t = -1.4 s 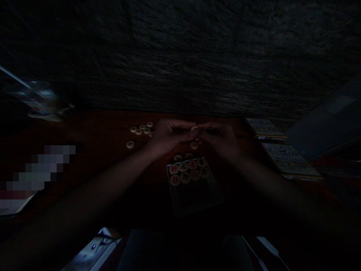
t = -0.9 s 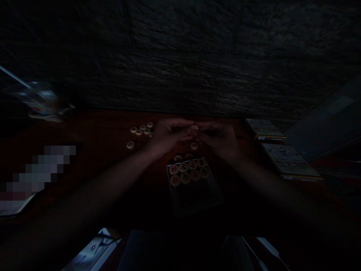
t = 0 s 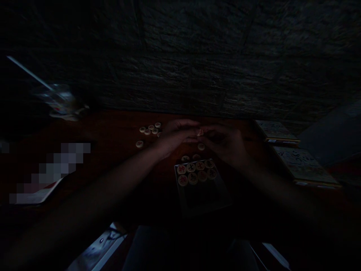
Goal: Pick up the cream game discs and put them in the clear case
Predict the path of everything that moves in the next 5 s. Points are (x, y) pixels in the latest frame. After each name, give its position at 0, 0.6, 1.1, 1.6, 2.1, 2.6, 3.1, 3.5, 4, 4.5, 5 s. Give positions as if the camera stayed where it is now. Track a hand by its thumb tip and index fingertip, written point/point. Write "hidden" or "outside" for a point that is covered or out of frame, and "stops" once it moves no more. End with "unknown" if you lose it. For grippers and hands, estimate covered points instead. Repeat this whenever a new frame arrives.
cream game disc with red character: (200, 132) (200, 133) (200, 135) (196, 153) hidden hidden hidden hidden (185, 191) stops
cream game disc with red character: (201, 147) (201, 147) (201, 147) (201, 147) (201, 147) (201, 147) (201, 147) (201, 147) (201, 147) (199, 148) (200, 137)
left hand: (204, 131)/(203, 126) (203, 131)/(199, 123) (201, 129)/(201, 124) (196, 146)/(198, 149) (201, 147)/(202, 151) (201, 148)/(202, 151) (200, 147)/(202, 150) (198, 142)/(204, 144) (170, 112)/(176, 114) (194, 131)/(195, 136) (204, 138)/(203, 137)
right hand: (200, 138)/(199, 131) (200, 140)/(197, 131) (200, 141)/(198, 135) (201, 161)/(196, 158) (194, 197)/(183, 202) (203, 203)/(188, 207) (194, 197)/(186, 204) (200, 197)/(188, 203) (209, 132)/(206, 135) (199, 147)/(197, 147) (202, 142)/(199, 137)

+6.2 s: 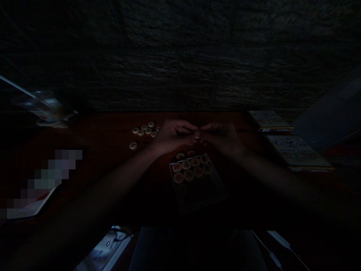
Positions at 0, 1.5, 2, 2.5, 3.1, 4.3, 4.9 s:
left hand: (199, 140)/(199, 132) (201, 135)/(199, 127) (204, 135)/(202, 131) (204, 140)/(201, 131) (199, 131)/(199, 126) stops
right hand: (194, 132)/(196, 135) (194, 135)/(197, 130) (195, 129)/(198, 132) (195, 132)/(198, 131) (197, 133)/(198, 128) (200, 130)/(200, 125) (201, 131)/(200, 125)

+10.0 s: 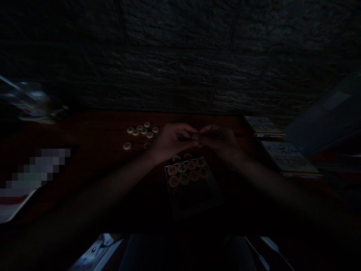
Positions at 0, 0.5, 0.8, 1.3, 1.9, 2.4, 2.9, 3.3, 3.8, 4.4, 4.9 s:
cream game disc with red character: (196, 136) (195, 133) (195, 134) (194, 134) (194, 135) (194, 135) (194, 135) (195, 136) (193, 141) (179, 194) (177, 193)
left hand: (200, 144)/(199, 136) (196, 133)/(197, 130) (197, 134)/(197, 131) (198, 137)/(196, 132) (198, 135)/(197, 133) (196, 133)/(197, 135) (197, 133)/(199, 130) (196, 135)/(195, 128) (187, 127)/(190, 130) (192, 135)/(194, 139) (191, 135)/(194, 139)
right hand: (193, 136)/(198, 135) (196, 134)/(197, 130) (196, 133)/(197, 130) (195, 135)/(197, 131) (194, 135)/(196, 133) (193, 141)/(192, 132) (195, 140)/(191, 132) (195, 141)/(193, 134) (194, 151)/(190, 144) (185, 195)/(178, 201) (181, 194)/(176, 200)

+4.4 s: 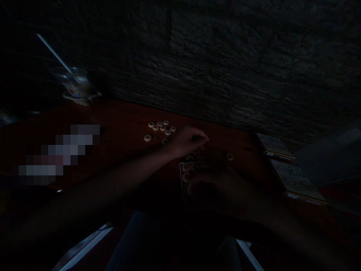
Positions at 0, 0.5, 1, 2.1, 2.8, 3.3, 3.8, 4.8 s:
cream game disc with dark marking: (190, 158) (190, 158) (190, 158) (190, 158) (190, 158) (190, 158) (191, 141) (194, 149)
left hand: (208, 140)/(209, 144) (207, 140)/(209, 144) (195, 114)/(197, 117) (183, 127)/(182, 130) (186, 139)/(189, 140) (189, 159)/(192, 155) (192, 145)/(194, 141) (196, 150)/(196, 147)
right hand: (196, 191)/(191, 195) (193, 190)/(188, 193) (215, 140)/(214, 145) (211, 145)/(206, 145) (212, 147)/(204, 145) (216, 141)/(210, 141) (216, 142)/(210, 141) (214, 145)/(207, 143)

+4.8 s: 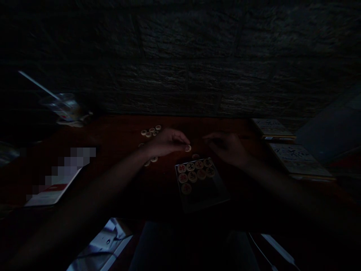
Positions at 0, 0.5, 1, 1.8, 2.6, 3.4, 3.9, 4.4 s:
cream game disc with dark character: (160, 147) (160, 147) (160, 147) (162, 146) (193, 125) (204, 137) stops
left hand: (190, 149)/(190, 146) (186, 137)/(186, 140) (153, 125)/(154, 122) (163, 152)/(169, 147) (200, 129)/(199, 125) (207, 137)/(203, 135) (206, 143)/(206, 134) (209, 147)/(209, 138)

